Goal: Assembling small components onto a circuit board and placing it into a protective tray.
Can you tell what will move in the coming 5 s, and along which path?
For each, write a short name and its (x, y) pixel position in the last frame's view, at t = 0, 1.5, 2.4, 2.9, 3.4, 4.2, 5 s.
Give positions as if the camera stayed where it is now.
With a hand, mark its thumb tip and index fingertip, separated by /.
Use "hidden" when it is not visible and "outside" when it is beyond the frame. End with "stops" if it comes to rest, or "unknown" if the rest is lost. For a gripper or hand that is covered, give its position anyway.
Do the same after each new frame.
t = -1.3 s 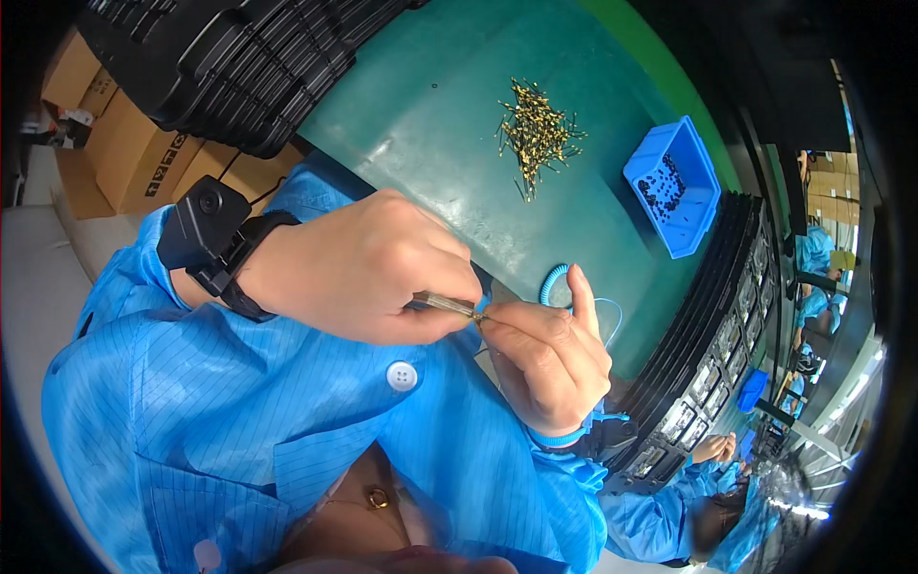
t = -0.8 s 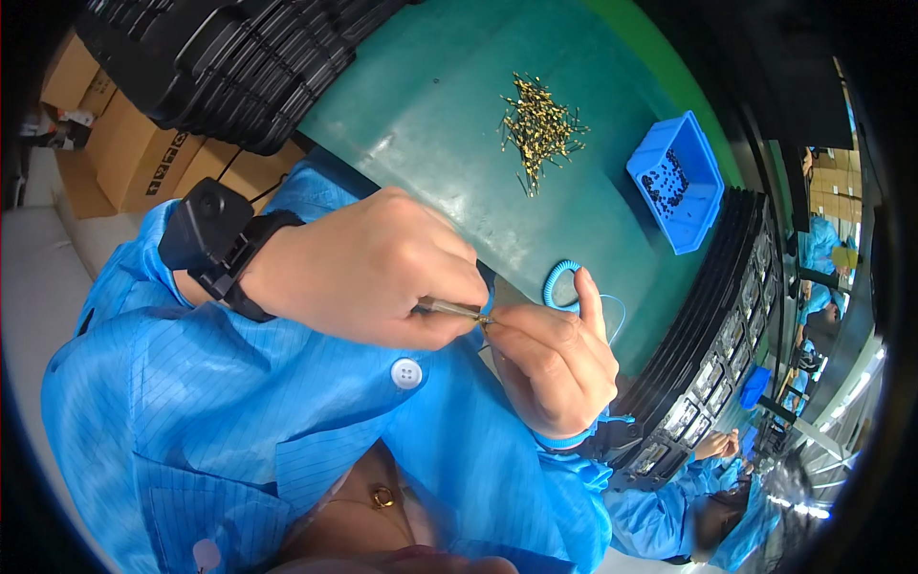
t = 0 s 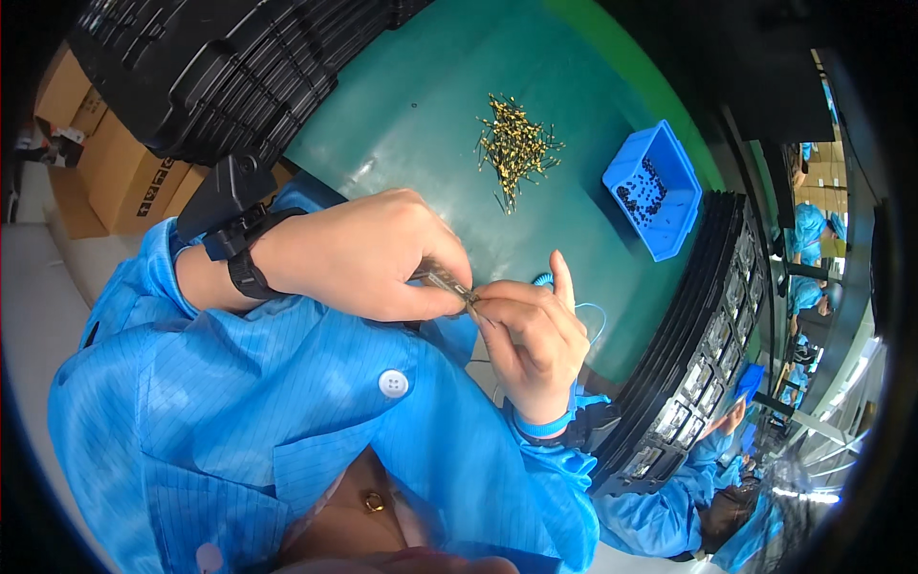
black circuit board: (442, 280) (437, 273) (443, 274) (441, 276) (443, 281) (441, 320) (433, 339)
short gold-tipped cable: (472, 303) (478, 291) (483, 294) (482, 292) (483, 300) (475, 329) (468, 350)
left hand: (443, 311)/(457, 293) (445, 299)/(453, 282) (445, 306)/(457, 285) (447, 301)/(457, 284) (450, 306)/(459, 286) (443, 326)/(449, 311) (436, 345)/(446, 330)
right hand: (479, 316)/(483, 309) (477, 298)/(489, 297) (483, 298)/(493, 302) (479, 301)/(492, 298) (476, 306)/(486, 302) (481, 346)/(486, 332) (479, 371)/(484, 355)

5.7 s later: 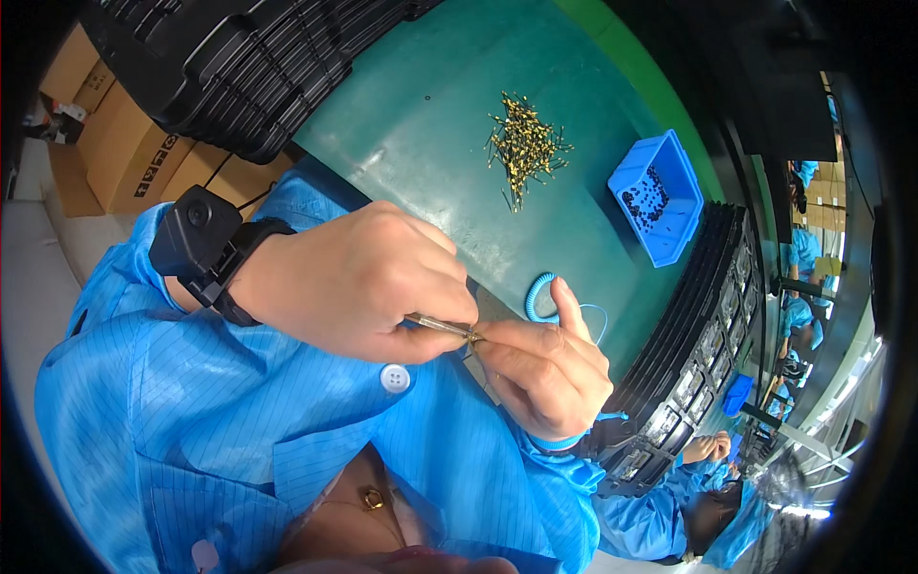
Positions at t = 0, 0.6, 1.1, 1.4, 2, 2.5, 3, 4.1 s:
black circuit board: (438, 324) (437, 334) (435, 337) (443, 294) (432, 268) (439, 235) (470, 252) (423, 293)
short gold-tipped cable: (473, 340) (472, 347) (474, 351) (484, 312) (501, 241) hidden hidden hidden
left hand: (443, 336)/(454, 321) (439, 342)/(450, 327) (438, 342)/(448, 329) (449, 313)/(464, 300) (473, 255)/(475, 238) (508, 181)/(524, 209) (486, 219)/(507, 222) (465, 272)/(443, 260)
right hand: (486, 361)/(489, 350) (483, 361)/(489, 356) (479, 363)/(490, 365) (485, 327)/(498, 326) (485, 264)/(514, 236) (492, 219)/(520, 166) (522, 245)/(538, 241) (510, 262)/(489, 259)

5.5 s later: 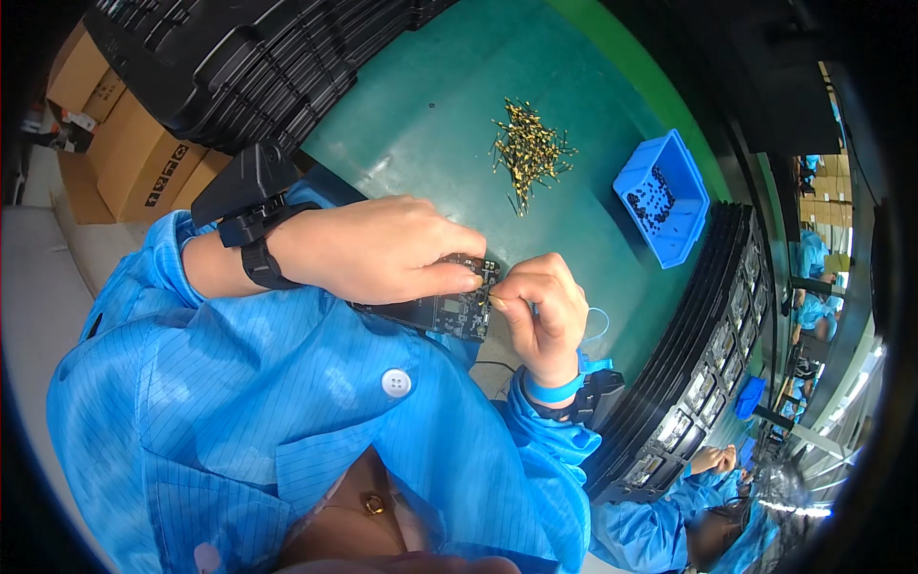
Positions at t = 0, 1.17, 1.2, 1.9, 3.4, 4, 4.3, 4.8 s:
black circuit board: (438, 307) (456, 328) (456, 330) (447, 313) (487, 317) (490, 320) (490, 318) (493, 327)
short gold-tipped cable: (491, 297) (497, 310) (497, 312) (486, 313) (494, 326) stops
left hand: (468, 291)/(457, 275) (452, 316)/(446, 294) (454, 317)/(446, 296) (465, 297)/(460, 283) (456, 334)/(442, 304) (457, 333)/(442, 308) stops
right hand: (482, 301)/(493, 289) (491, 307)/(505, 302) (489, 307)/(504, 302) (476, 311)/(491, 301) (482, 323)/(499, 322) (488, 320)/(508, 329) (479, 330)/(499, 326) (488, 335)/(496, 329)

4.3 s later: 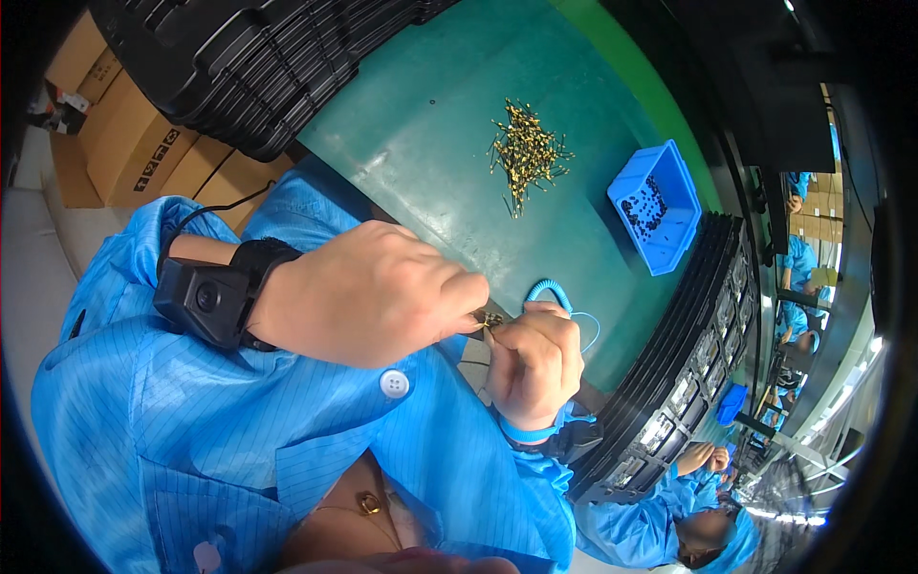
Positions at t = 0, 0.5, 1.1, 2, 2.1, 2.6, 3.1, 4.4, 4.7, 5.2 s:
black circuit board: (485, 319) (488, 327) (484, 326) (483, 329) (483, 331) (483, 336) (482, 344) (451, 306) (441, 295) (444, 294)
short gold-tipped cable: (488, 327) (486, 333) (484, 333) (484, 335) (484, 337) (483, 342) (484, 350) (484, 307) (474, 277) (478, 265)
left hand: (449, 332)/(436, 307) (444, 335)/(436, 310) (441, 337)/(441, 311) (439, 337)/(437, 313) (439, 338)/(437, 314) (441, 340)/(436, 320) (444, 346)/(435, 325) (446, 301)/(435, 276) (450, 282)/(434, 262) (455, 278)/(438, 258)
right hand: (472, 329)/(493, 326) (481, 334)/(491, 330) (491, 321)/(499, 334) (470, 333)/(494, 331) (471, 336)/(492, 335) (477, 338)/(490, 338) (475, 339)/(491, 341) (477, 314)/(498, 296) (469, 286)/(479, 268) (474, 264)/(482, 261)

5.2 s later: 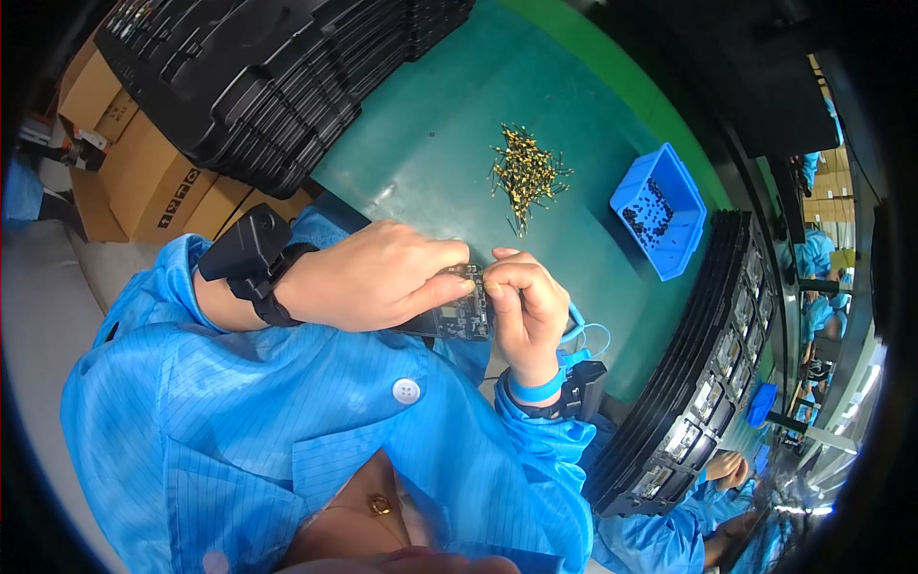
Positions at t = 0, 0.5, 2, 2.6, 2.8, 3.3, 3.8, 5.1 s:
black circuit board: (450, 313) (453, 318) (409, 272) (399, 249) (402, 245) (469, 240) (495, 275) (631, 98)
left hand: (459, 297)/(444, 280) (468, 304)/(452, 289) (461, 273)/(477, 320) (467, 244)/(467, 282) (466, 240)/(470, 278) (494, 176)/(492, 222) (507, 224)/(494, 230) (494, 210)/(508, 184)
right hand: (478, 283)/(485, 280) (485, 287)/(485, 289) (494, 276)/(505, 264) (473, 301)/(478, 243) (498, 342)/(531, 240) (491, 286)/(514, 242) (515, 276)/(531, 256) (623, 70)/(628, 78)

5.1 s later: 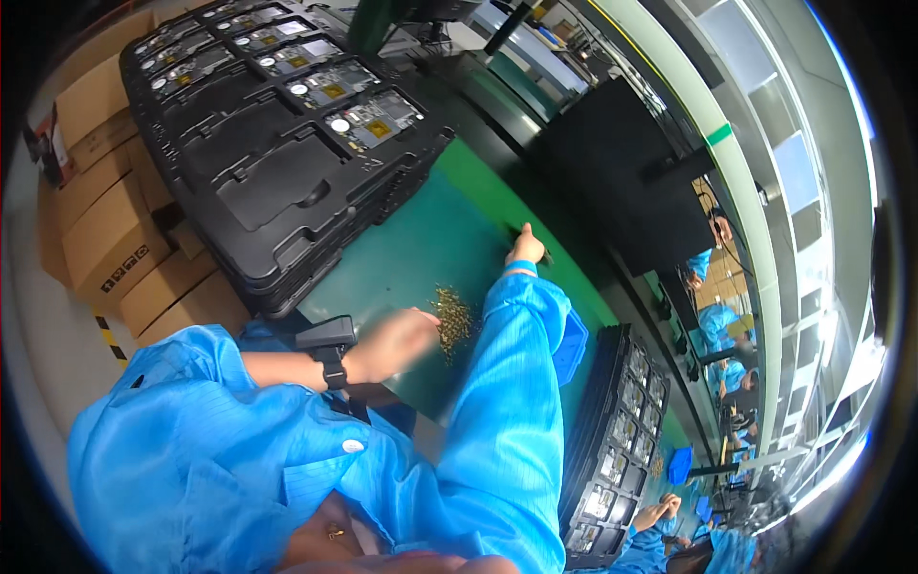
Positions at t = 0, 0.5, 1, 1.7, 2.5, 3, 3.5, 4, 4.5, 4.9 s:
black circuit board: (528, 244) (526, 229) (547, 220) (541, 254) (554, 267) (559, 270) (565, 275) (565, 280) (561, 261) (561, 261)
left hand: (425, 343)/(435, 324) (424, 344)/(430, 334) (423, 349)/(429, 340) (422, 352)/(428, 345) (424, 357)/(428, 352) (426, 359)/(432, 353) (419, 353)/(425, 348) (413, 359)/(419, 352) (413, 358)/(419, 354) (422, 361)/(427, 358)
right hand: (523, 222)/(527, 227) (516, 230)/(525, 227) (505, 205)/(521, 199) (508, 220)/(529, 229) (531, 245)/(537, 246) (555, 170)/(560, 180) (595, 275)/(612, 257) (563, 296)/(571, 263) (600, 261)/(595, 232) (612, 306)/(632, 268)

